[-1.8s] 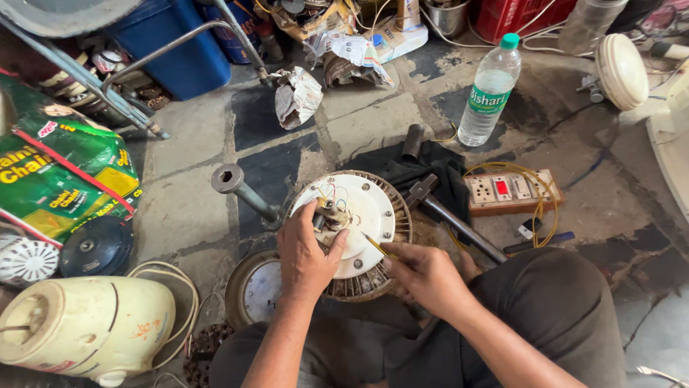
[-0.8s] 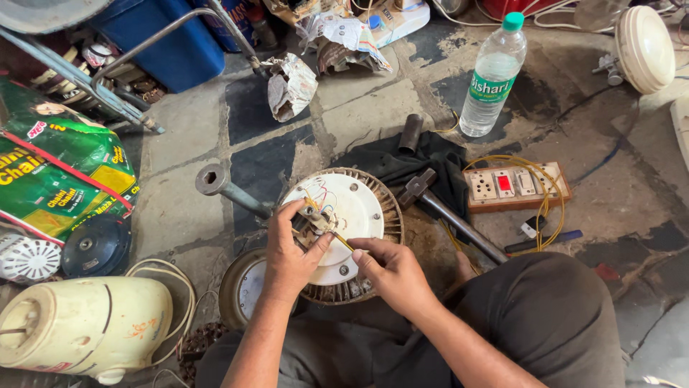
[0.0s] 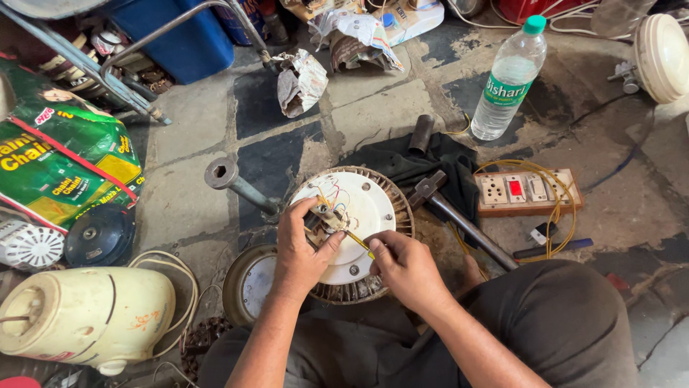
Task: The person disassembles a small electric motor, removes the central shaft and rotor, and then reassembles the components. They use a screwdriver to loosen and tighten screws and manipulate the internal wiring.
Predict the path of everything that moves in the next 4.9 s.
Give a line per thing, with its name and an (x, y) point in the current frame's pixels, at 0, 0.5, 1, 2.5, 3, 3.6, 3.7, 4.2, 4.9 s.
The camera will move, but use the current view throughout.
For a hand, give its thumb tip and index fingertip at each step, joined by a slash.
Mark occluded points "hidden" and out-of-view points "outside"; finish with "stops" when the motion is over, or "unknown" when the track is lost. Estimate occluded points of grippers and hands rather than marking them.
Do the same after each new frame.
yellow-handled screwdriver: (368, 251) (391, 214) (373, 196) (362, 210) hidden hidden hidden hidden hidden
right hand: (371, 246)/(369, 245) (371, 226)/(376, 211) (351, 217)/(354, 193) (354, 225)/(352, 207) (361, 224)/(354, 212) (363, 229)/(346, 216) (361, 227)/(348, 215) (348, 227)/(345, 217) (347, 230)/(345, 221)

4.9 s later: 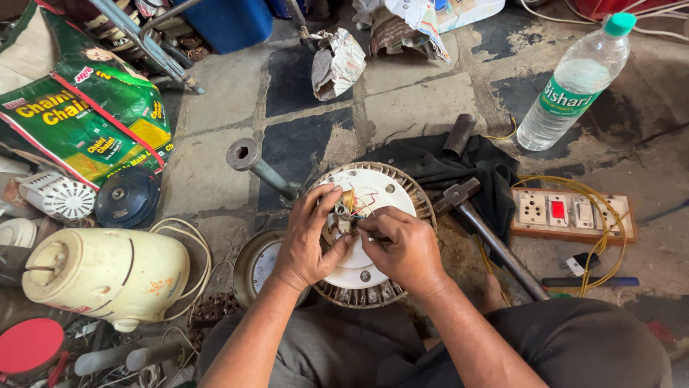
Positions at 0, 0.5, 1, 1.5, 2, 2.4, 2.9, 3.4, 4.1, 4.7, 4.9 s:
yellow-handled screwdriver: hidden hidden hidden hidden hidden hidden hidden hidden (449, 238) (387, 257) (386, 259)
left hand: (351, 237)/(339, 188) (350, 236)/(338, 189) (353, 234)/(338, 188) (353, 235)/(337, 189) (354, 234)/(336, 189) (354, 234)/(336, 189) (354, 234)/(336, 188) (355, 235)/(335, 188) (359, 239)/(359, 205) stops
right hand: (364, 235)/(363, 226) (362, 236)/(360, 225) (362, 230)/(362, 223) (365, 227)/(373, 198) (365, 224)/(372, 202) (362, 227)/(367, 206) (362, 227)/(368, 206) (362, 223)/(372, 200) (447, 218)/(443, 207) (389, 271)/(385, 247) (388, 272)/(383, 248)

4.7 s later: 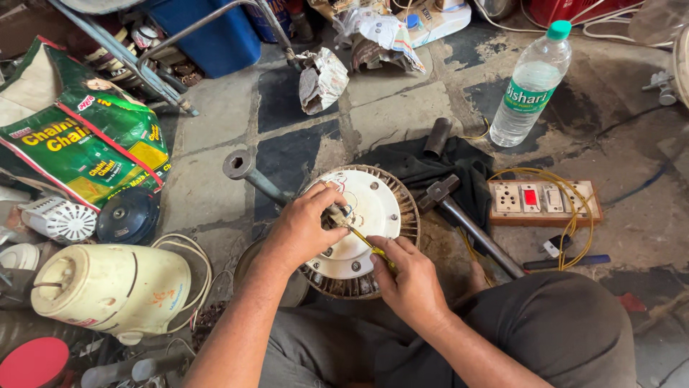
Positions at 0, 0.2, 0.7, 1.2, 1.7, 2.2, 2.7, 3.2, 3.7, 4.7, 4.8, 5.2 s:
yellow-handled screwdriver: (374, 248) (373, 250) (371, 246) (367, 241) (370, 248) (370, 246) (391, 209) (357, 174) (360, 183) (358, 213) (357, 213) (367, 206)
left hand: (348, 232)/(343, 204) (349, 231)/(343, 204) (349, 230)/(342, 204) (349, 230)/(342, 205) (348, 232)/(341, 205) (348, 230)/(342, 203) (326, 222)/(309, 185) (332, 185)/(330, 179) (333, 196)/(331, 189) (339, 232)/(328, 183) (340, 233)/(328, 183) (349, 232)/(328, 201)
right hand: (376, 260)/(371, 238) (375, 262)/(369, 240) (377, 250)/(372, 238) (368, 244)/(372, 244) (368, 240)/(371, 247) (362, 247)/(367, 242) (376, 221)/(380, 213) (343, 186)/(346, 177) (344, 196)/(344, 189) (352, 224)/(347, 207) stops

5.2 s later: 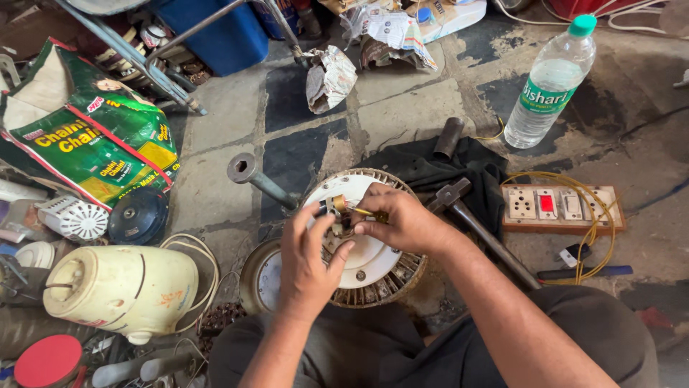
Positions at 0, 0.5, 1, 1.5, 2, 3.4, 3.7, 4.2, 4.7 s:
yellow-handled screwdriver: (371, 214) (364, 218) (363, 217) (363, 218) (363, 220) (378, 256) stops
left hand: (352, 243)/(329, 211) (346, 239)/(339, 237) (343, 244)/(321, 193) stops
right hand: (356, 233)/(352, 217) (354, 235)/(351, 222) (356, 230)/(350, 213) (356, 228)/(356, 214) (354, 230)/(353, 216) (373, 265)/(370, 244) (376, 248)/(367, 241) (377, 257)/(376, 245) (377, 260)/(375, 244)

